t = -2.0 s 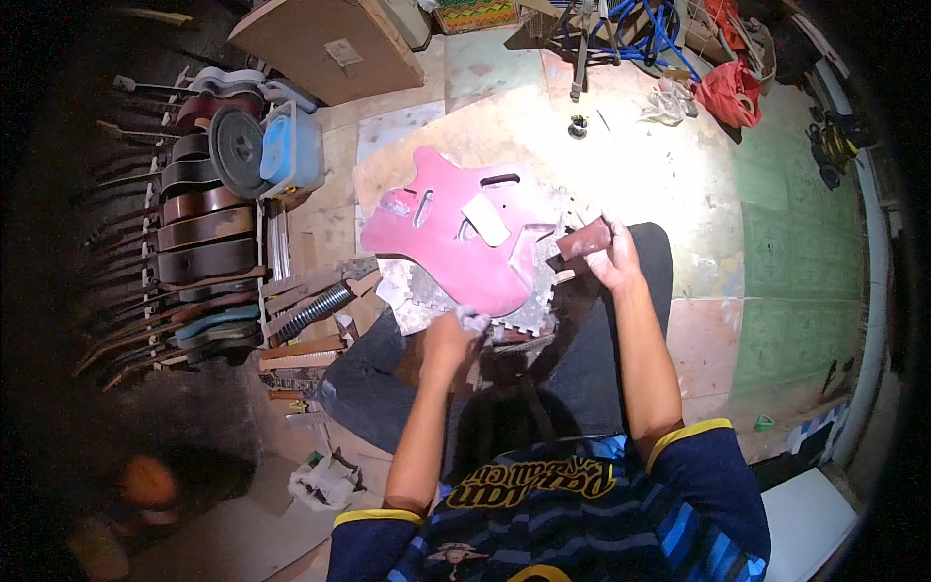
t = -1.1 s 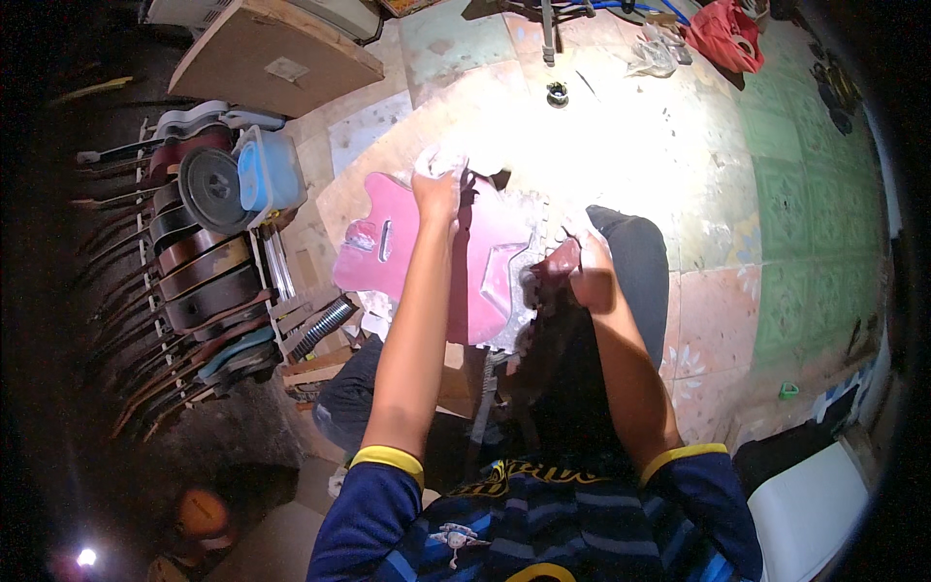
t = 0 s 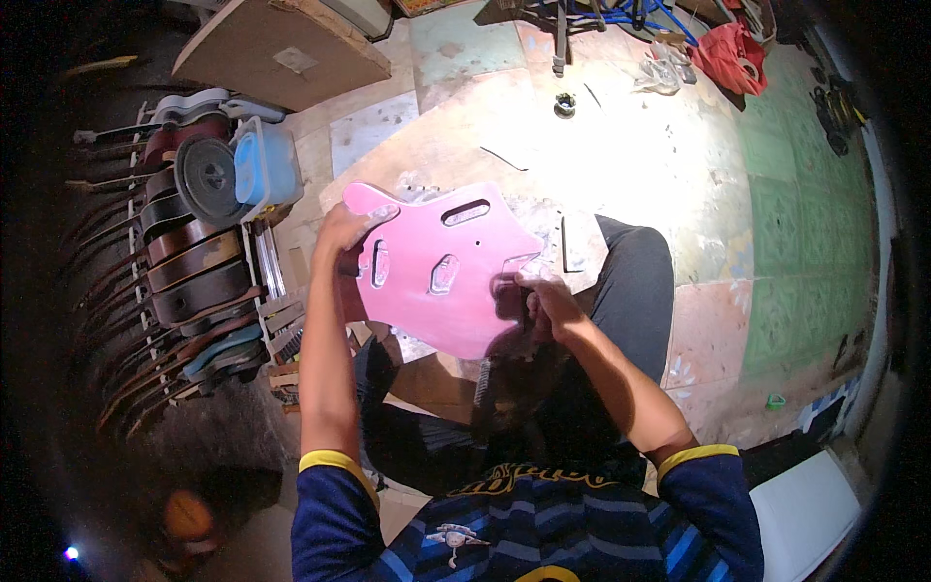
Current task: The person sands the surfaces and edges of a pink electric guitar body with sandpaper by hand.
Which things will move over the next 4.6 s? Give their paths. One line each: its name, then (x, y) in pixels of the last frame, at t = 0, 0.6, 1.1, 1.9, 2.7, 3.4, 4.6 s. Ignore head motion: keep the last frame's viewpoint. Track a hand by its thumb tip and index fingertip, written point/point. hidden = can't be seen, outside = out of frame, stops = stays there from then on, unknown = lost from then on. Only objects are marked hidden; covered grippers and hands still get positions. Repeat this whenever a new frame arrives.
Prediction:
pink electric guitar body: (444, 271) (421, 327) (439, 355) (458, 376) (457, 368) (459, 365) (458, 373)
folded red-brown sandpaper: (512, 295) (550, 278) (577, 331) (542, 290) (537, 316) (551, 282) (547, 305)
left hand: (389, 212)/(369, 216) (389, 346)/(335, 338) (418, 378)/(359, 345) (480, 417)/(432, 390) (478, 405)/(428, 378) (483, 411)/(434, 385) (480, 418)/(430, 394)
right hand: (519, 279)/(521, 292) (545, 239)/(542, 242) (571, 303)/(554, 296) (550, 327)/(537, 297) (556, 326)/(535, 304) (561, 301)/(547, 265) (564, 323)/(544, 298)

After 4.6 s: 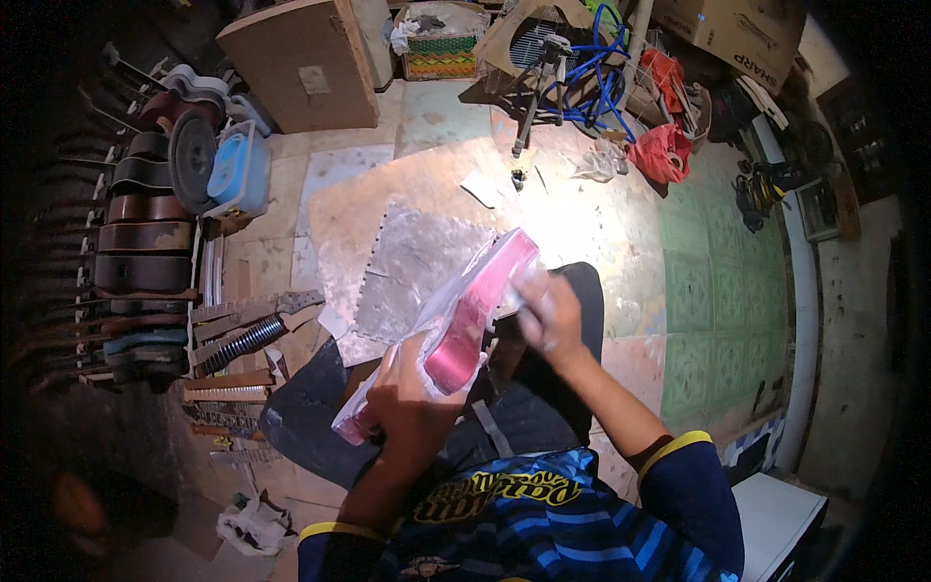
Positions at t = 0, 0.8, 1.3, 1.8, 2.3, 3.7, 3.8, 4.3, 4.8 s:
folded red-brown sandpaper: (518, 287) (522, 288) (512, 298) (496, 303) (492, 305) (510, 280) (488, 309) (487, 310) (501, 312)
left hand: (473, 361)/(435, 330) (474, 364)/(438, 328) (477, 369)/(442, 336) (476, 368)/(443, 333) (478, 369)/(444, 337) (481, 373)/(437, 344) (479, 372)/(435, 344) (469, 372)/(430, 347) (465, 376)/(423, 352)
right hand: (529, 305)/(519, 277) (532, 302)/(526, 271) (523, 311)/(509, 286) (518, 316)/(493, 294) (524, 305)/(500, 280) (522, 304)/(501, 270) (508, 334)/(481, 307) (508, 340)/(480, 310) (511, 329)/(483, 299)

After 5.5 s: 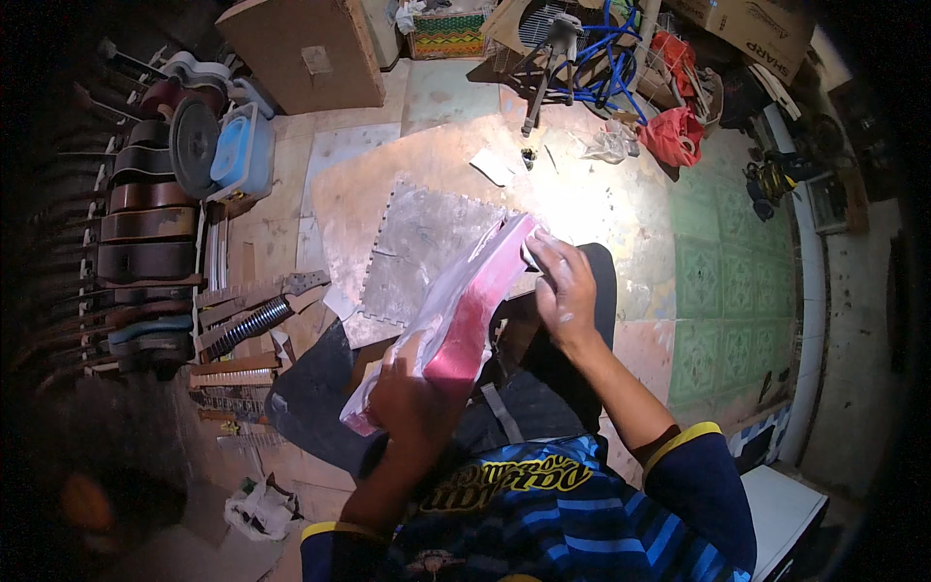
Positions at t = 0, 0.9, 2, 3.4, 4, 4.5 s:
folded red-brown sandpaper: (532, 249) (501, 294) (508, 270) (524, 242) (489, 289) (492, 291)
right hand: (548, 276)/(533, 238) (517, 328)/(494, 297) (526, 289)/(506, 256) (532, 278)/(514, 242) (511, 320)/(485, 289) (509, 323)/(490, 286)

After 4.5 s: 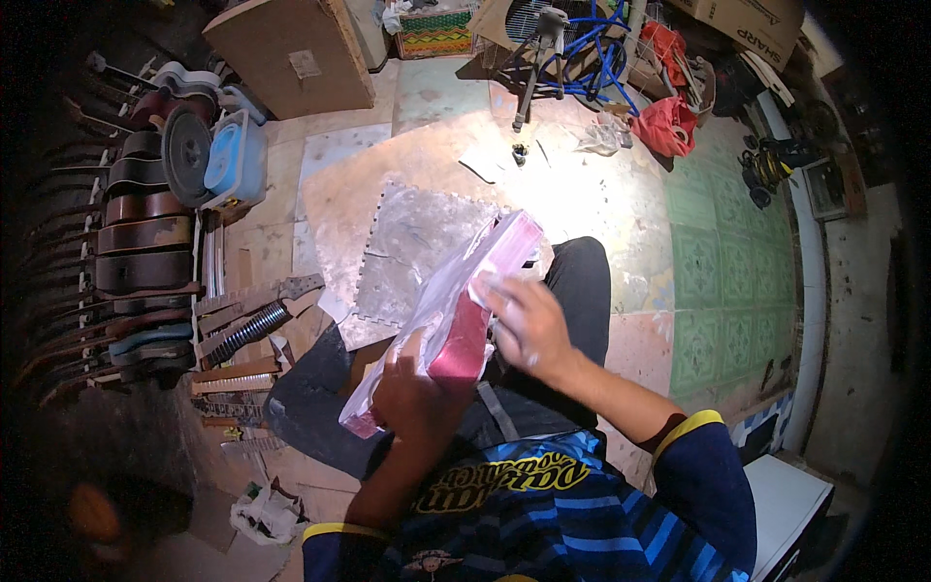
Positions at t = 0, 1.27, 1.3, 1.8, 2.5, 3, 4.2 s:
folded red-brown sandpaper: (482, 287) (487, 294) (485, 297) (503, 281) (526, 239) (525, 233) (484, 286)
left hand: (475, 359)/(416, 327) (478, 390)/(444, 347) (476, 390)/(442, 347) (471, 371)/(433, 330) (477, 363)/(430, 334) (470, 357)/(410, 325) (461, 350)/(416, 318)
right hand: (501, 318)/(480, 282) (525, 313)/(494, 287) (517, 328)/(483, 304) (528, 309)/(503, 274) (539, 257)/(525, 225) (542, 256)/(523, 220) (508, 314)/(479, 287)

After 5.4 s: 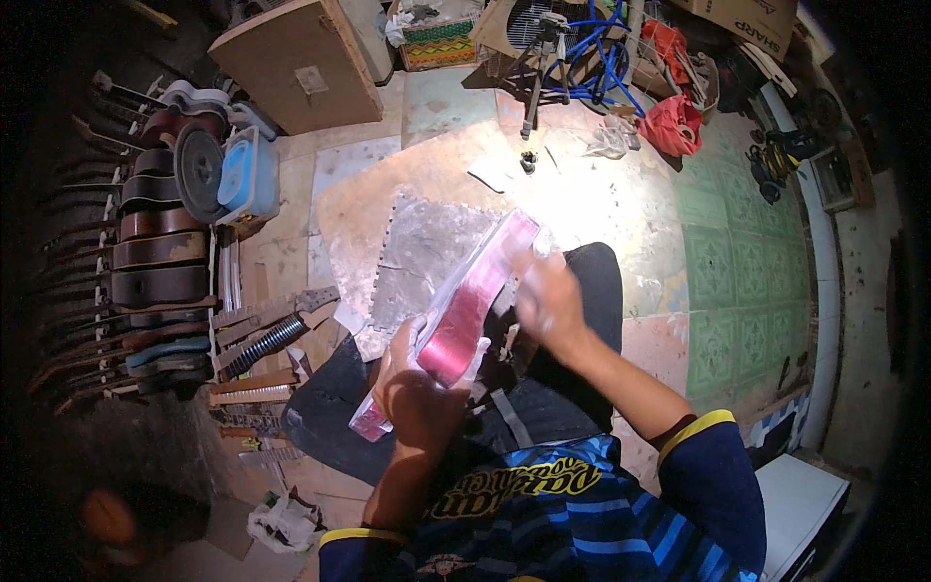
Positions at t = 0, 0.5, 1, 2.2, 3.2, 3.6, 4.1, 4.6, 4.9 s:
pink electric guitar body: (460, 311) (454, 298) (458, 307) (386, 295) (453, 268) (459, 276) (446, 266) stops
folded red-brown sandpaper: (540, 247) (507, 305) (496, 342) (490, 277) (523, 263) (527, 262) (503, 272) (506, 249) (500, 249)
left hand: (471, 353)/(422, 322) (456, 344)/(389, 319) (464, 360)/(398, 329) (294, 315)/(284, 274) (382, 174)/(387, 173) (478, 233)/(467, 221) (482, 244)/(482, 228) stops
right hand: (522, 291)/(498, 261) (524, 316)/(499, 254) (508, 341)/(471, 288) (478, 301)/(472, 253) (496, 321)/(508, 277) (539, 309)/(526, 265) (543, 305)/(497, 262) (542, 283)/(503, 243) (548, 273)/(491, 231)

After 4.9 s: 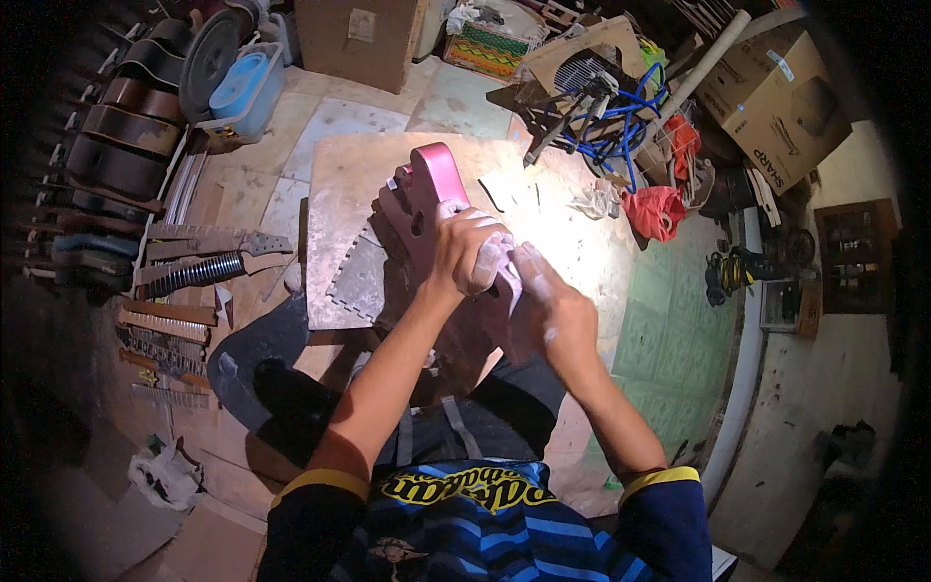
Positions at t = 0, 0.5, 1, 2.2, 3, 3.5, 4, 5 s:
folded red-brown sandpaper: (516, 268) (518, 268) (506, 278) (511, 268) (496, 276) (490, 291) (498, 286) (503, 278)
left hand: (506, 254)/(503, 240) (506, 243)/(502, 237) (508, 243)/(502, 238) (495, 242)/(489, 234) (475, 244)/(471, 241) (467, 246)/(463, 240) (483, 251)/(480, 242) (503, 242)/(493, 234)
right hand: (548, 305)/(518, 249) (537, 309)/(517, 257) (534, 316)/(515, 262) (523, 306)/(511, 264) (505, 310)/(501, 266) (496, 323)/(494, 278) (505, 318)/(509, 273) (520, 310)/(513, 269)

